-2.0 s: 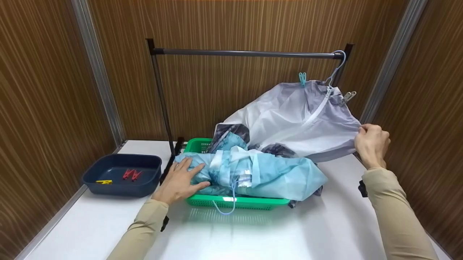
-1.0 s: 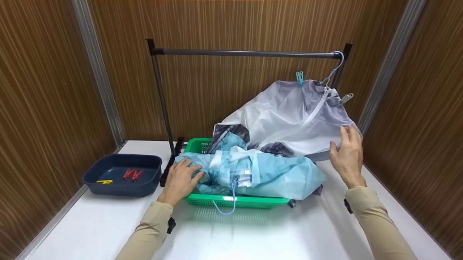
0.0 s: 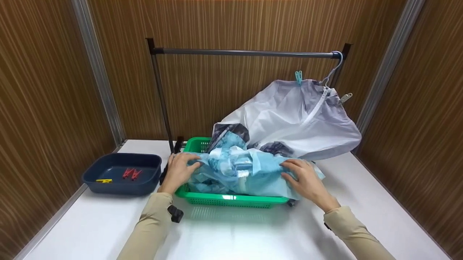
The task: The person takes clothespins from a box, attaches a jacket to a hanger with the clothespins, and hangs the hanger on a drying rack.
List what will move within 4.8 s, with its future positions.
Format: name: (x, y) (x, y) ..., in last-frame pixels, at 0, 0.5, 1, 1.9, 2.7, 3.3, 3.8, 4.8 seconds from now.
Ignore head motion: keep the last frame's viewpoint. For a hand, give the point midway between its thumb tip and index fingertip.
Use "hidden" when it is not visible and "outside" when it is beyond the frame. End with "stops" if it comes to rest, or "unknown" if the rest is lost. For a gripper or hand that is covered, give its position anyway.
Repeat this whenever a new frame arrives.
light blue jacket on a hanger: (247, 170) (244, 164) (243, 154) (248, 143) (245, 147) (246, 151) stops
left hand: (206, 159) (206, 142) (208, 128) (201, 116) (195, 123) (196, 126) (197, 128) (195, 130)
right hand: (284, 167) (282, 149) (282, 131) (294, 120) (305, 129) (303, 135) (301, 137) (305, 133)

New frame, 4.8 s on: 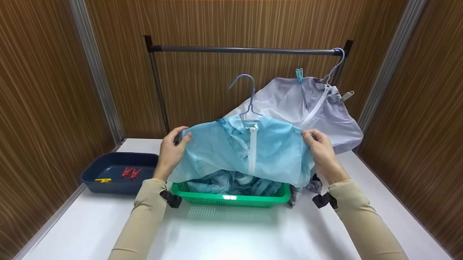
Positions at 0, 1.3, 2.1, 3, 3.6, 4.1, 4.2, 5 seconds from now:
red clothespin: (135, 173) hidden hidden hidden hidden hidden (141, 165) (150, 154)
left hand: (194, 130) (152, 157) (149, 170) (148, 173) (147, 174) (146, 164) (146, 163) (155, 143)

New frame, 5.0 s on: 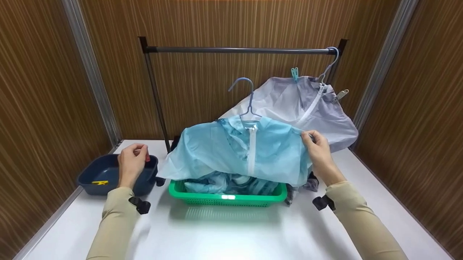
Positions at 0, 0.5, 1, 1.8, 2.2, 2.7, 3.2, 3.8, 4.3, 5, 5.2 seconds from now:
red clothespin: (147, 157) (159, 144) (177, 132) (221, 133) (234, 128) (256, 127) (275, 121) (284, 127) (278, 127) (278, 124) (280, 123)
left hand: (151, 145) (163, 131) (182, 127) (226, 130) (241, 126) (262, 123) (281, 118) (290, 124) (283, 124) (279, 119) (272, 123)

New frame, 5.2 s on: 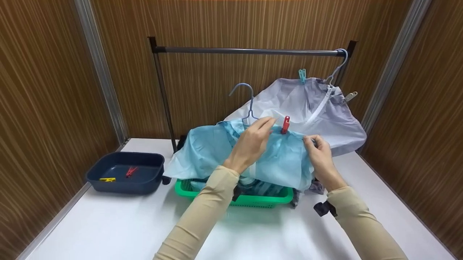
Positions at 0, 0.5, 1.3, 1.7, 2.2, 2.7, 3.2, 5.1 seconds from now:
left hand: (278, 124) (257, 131) (215, 153) (203, 156) (186, 161) (171, 161) (156, 165) (150, 174)

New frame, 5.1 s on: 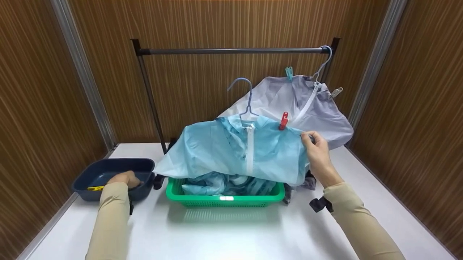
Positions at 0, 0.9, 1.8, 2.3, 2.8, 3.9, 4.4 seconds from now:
yellow clothespin: hidden (140, 184) (135, 170) (135, 161) (130, 151) (173, 125) (194, 114)
left hand: (141, 180) (140, 180) (140, 162) (138, 158) (132, 149) (173, 123) (195, 111)

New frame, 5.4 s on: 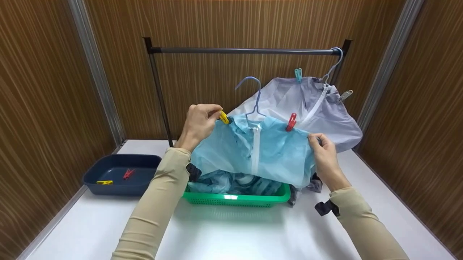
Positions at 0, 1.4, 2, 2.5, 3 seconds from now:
light blue jacket on a hanger: (248, 149) (250, 152) (249, 153) (252, 146) (256, 134)
red clothespin: (292, 122) (292, 123) (285, 125) (296, 118) (311, 109)
yellow clothespin: (224, 117) (223, 118) (217, 118) (226, 111) (244, 89)
left hand: (227, 110) (211, 126) (205, 125) (205, 127) (204, 159)
right hand: (312, 135) (312, 135) (305, 139) (316, 134) (329, 127)

